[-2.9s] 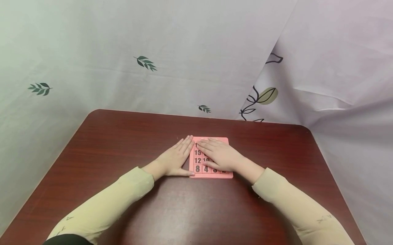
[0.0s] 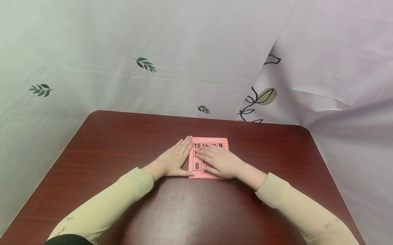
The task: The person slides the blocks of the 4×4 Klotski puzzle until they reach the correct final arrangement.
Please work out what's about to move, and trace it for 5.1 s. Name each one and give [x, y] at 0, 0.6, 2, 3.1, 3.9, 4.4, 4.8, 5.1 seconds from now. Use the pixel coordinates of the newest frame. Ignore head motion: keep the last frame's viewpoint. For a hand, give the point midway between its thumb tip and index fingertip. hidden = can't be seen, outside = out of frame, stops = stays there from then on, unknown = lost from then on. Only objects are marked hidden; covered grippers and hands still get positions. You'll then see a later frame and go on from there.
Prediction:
pink number 2 tile: hidden hidden hidden hidden [223, 169] [215, 169] stops
right hand: [197, 163] [197, 180] [200, 180] [211, 181] [225, 181] [215, 182] [218, 176] [225, 171]

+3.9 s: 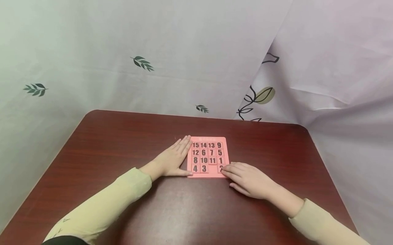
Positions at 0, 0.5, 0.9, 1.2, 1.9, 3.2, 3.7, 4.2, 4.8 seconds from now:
pink number 2 tile: [221, 169] [213, 169] stops
pink number 1 tile: [220, 161] [220, 161] [220, 161] [220, 161] [221, 161] [222, 170] stops
pink number 5 tile: [220, 152] [220, 152] [220, 152] [220, 152] [220, 152] [220, 153] [221, 161] stops
pink number 9 tile: [219, 145] [219, 145] [219, 145] [219, 145] [219, 145] [219, 145] [219, 145] [220, 146] [220, 153]
right hand: [223, 180] [214, 181] [216, 176] [223, 171] [222, 172] [221, 164] [222, 169] [219, 155] [220, 165]

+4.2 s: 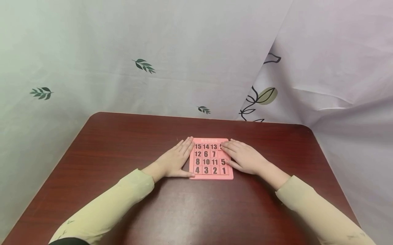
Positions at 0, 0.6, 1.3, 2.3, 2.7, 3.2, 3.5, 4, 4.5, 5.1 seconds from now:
right hand: [221, 156] [222, 166] [214, 156] [208, 154] [207, 155] [212, 156] [205, 155] [199, 156] [206, 156] [199, 162]

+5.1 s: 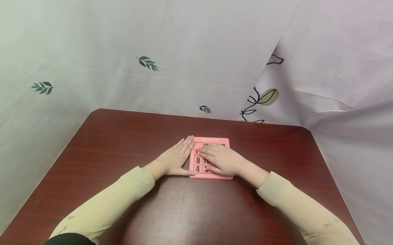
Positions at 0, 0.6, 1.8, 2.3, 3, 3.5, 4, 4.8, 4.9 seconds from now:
pink number 8 tile: [198, 161] [198, 161] [199, 153] stops
pink number 4 tile: [197, 169] [197, 169] [197, 169] [198, 168] [198, 161] stops
pink number 3 tile: [206, 169] [206, 169] [206, 169] hidden hidden [206, 169] [206, 169] [198, 169] [198, 169]
right hand: [200, 161] [199, 156] [199, 166] [198, 179] [202, 175] [206, 180] [208, 181] [212, 180] [216, 180]

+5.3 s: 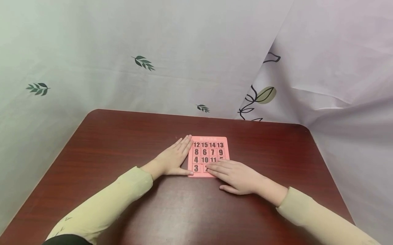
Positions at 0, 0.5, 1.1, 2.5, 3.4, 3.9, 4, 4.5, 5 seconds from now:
pink number 1 tile: hidden [221, 168] [217, 169] [214, 169] stops
pink number 5 tile: [221, 160] [221, 160] [221, 160] [222, 168] stops
pink number 9 tile: [220, 152] [220, 152] [220, 152] [220, 152] [222, 161] stops
pink number 13 tile: [220, 145] [220, 145] [220, 145] [220, 145] [220, 145] [220, 145] [220, 145] [220, 152] [220, 153]
right hand: [211, 180] [218, 179] [222, 181] [225, 178] [222, 173] [222, 157] [221, 154] [221, 161] [219, 158]

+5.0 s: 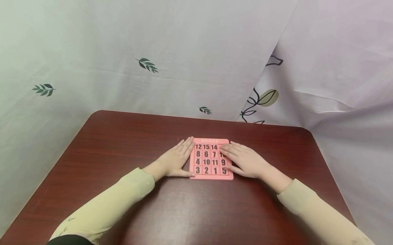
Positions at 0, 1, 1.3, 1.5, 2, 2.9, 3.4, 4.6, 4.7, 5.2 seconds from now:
pink number 14 tile: [214, 147] [222, 147] hidden hidden hidden hidden hidden hidden hidden [221, 147]
pink number 12 tile: [198, 146] [198, 146] [198, 146] [198, 146] [198, 146] [199, 146] [206, 146] stops
right hand: [221, 160] [221, 157] [217, 156] [209, 155] [211, 157] [198, 157] [205, 157] [199, 159] [200, 162] [200, 171]

